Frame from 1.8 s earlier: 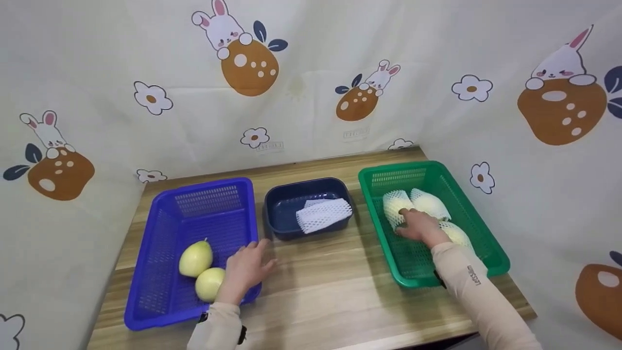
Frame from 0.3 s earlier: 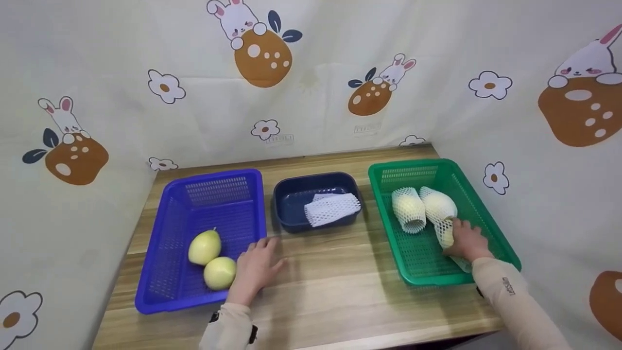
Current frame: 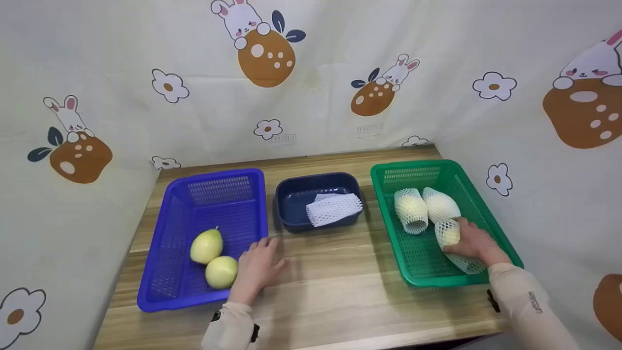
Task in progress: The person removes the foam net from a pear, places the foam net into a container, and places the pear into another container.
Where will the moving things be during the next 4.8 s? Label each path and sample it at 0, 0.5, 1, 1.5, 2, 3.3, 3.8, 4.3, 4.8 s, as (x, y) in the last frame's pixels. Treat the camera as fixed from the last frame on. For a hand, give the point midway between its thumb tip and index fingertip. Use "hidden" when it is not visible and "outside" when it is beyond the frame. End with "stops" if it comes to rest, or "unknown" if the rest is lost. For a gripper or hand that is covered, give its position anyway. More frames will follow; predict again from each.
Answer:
yellow pear: (453, 238) (406, 224) (331, 268) (328, 273) (330, 270) (331, 265) (326, 269) stops
white foam net: (454, 241) (404, 227) (327, 266) (325, 273) (329, 269) (336, 266) (330, 268) (334, 269) (339, 272)
left hand: (280, 253) (281, 252) (282, 255) (299, 265) (320, 270) (324, 267) (311, 261) (319, 269) (322, 270)
right hand: (446, 237) (398, 225) (327, 269) (324, 274) (326, 271) (338, 271) (336, 271) (335, 272) (340, 268)

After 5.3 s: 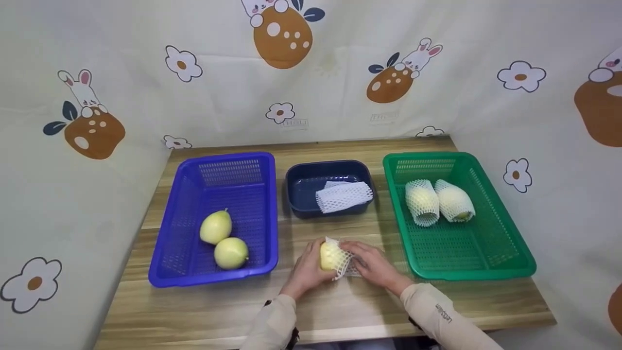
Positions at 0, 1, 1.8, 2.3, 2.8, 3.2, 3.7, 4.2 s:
yellow pear: (332, 256) (325, 262) (325, 266) (325, 267) (324, 269) (324, 269) (323, 262) (284, 225)
white foam net: (344, 260) (349, 228) (342, 164) (334, 173) (338, 183) (341, 185) (338, 176) (345, 168)
left hand: (328, 258) (321, 264) (320, 267) (320, 269) (319, 271) (320, 272) (317, 264) (282, 226)
right hand: (342, 256) (361, 222) (351, 159) (341, 168) (336, 185) (335, 190) (338, 182) (343, 180)

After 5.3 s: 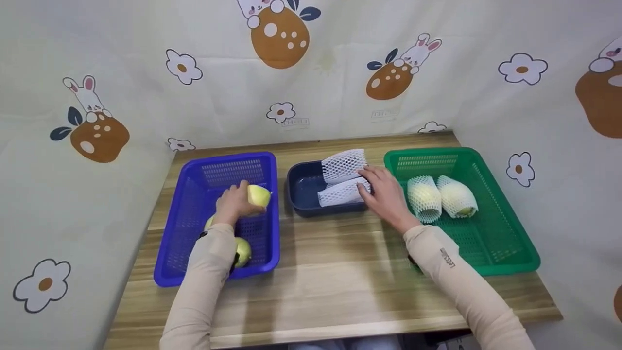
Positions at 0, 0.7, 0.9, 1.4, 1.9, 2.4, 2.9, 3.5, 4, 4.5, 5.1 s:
yellow pear: (256, 198) (254, 213) (254, 218) (256, 222) (256, 225) (252, 223) (242, 212) stops
left hand: (252, 201) (249, 210) (249, 214) (250, 218) (253, 224) (253, 215) (267, 211) (283, 222) (283, 225) stops
right hand: (355, 180) (375, 185) (381, 187) (396, 188) (406, 186) (413, 184) (418, 185) (416, 188) (415, 195) stops

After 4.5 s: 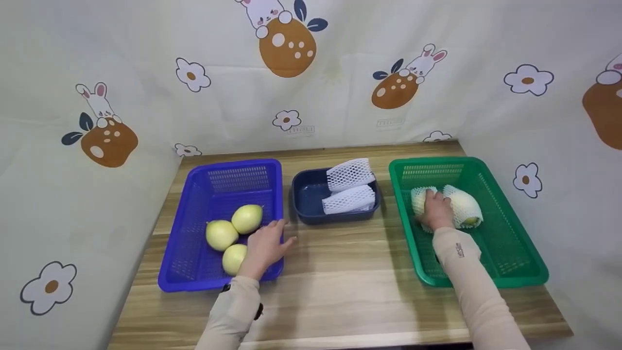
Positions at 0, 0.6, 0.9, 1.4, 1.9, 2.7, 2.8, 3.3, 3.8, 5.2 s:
yellow pear: (423, 204) (422, 205) (422, 203) (421, 198) (421, 185) (359, 208) (350, 217) (337, 235) (337, 244) (341, 244)
white foam net: (422, 205) (421, 206) (421, 204) (420, 200) (419, 187) (354, 206) (345, 215) (332, 234) (332, 242) (336, 242)
right hand: (419, 207) (419, 207) (419, 204) (419, 201) (418, 186) (357, 209) (349, 218) (337, 237) (337, 246) (339, 246)

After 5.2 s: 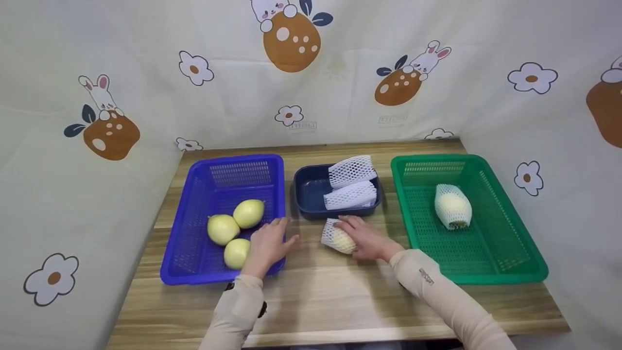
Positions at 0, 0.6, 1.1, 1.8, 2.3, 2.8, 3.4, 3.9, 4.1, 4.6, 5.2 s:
white foam net: (339, 236) (343, 236) (344, 237) (347, 237) (348, 238) (350, 237) (351, 237) (348, 238) (348, 239) (352, 240) (353, 241)
left hand: (290, 231) (291, 230) (295, 230) (332, 241) (338, 242) (340, 242) (338, 238) (336, 236) (330, 234) (338, 241) (341, 240)
right hand: (341, 242) (348, 237) (349, 238) (353, 241) (349, 240) (352, 238) (357, 239) (349, 240) (351, 241) stops

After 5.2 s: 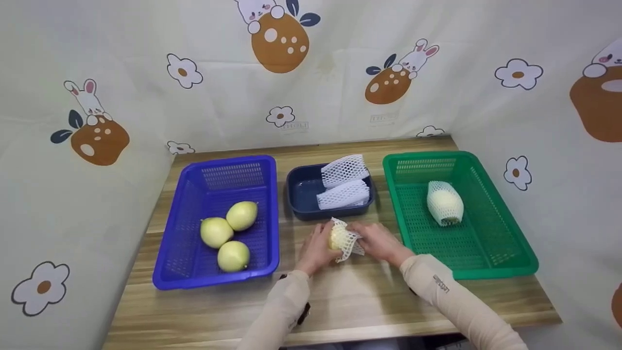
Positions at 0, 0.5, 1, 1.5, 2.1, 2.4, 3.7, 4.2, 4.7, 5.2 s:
yellow pear: (339, 238) (338, 239) (336, 244) (332, 254) (326, 258) (326, 262) (325, 266) stops
white foam net: (347, 240) (351, 242) (357, 240) (363, 240) (357, 208) (342, 176) (315, 178) stops
left hand: (334, 239) (335, 240) (336, 245) (328, 252) (323, 259) (323, 265) (322, 269) stops
right hand: (348, 237) (352, 235) (361, 232) (368, 230) (367, 207) (356, 180) (306, 194) (307, 209) (307, 198) (335, 190)

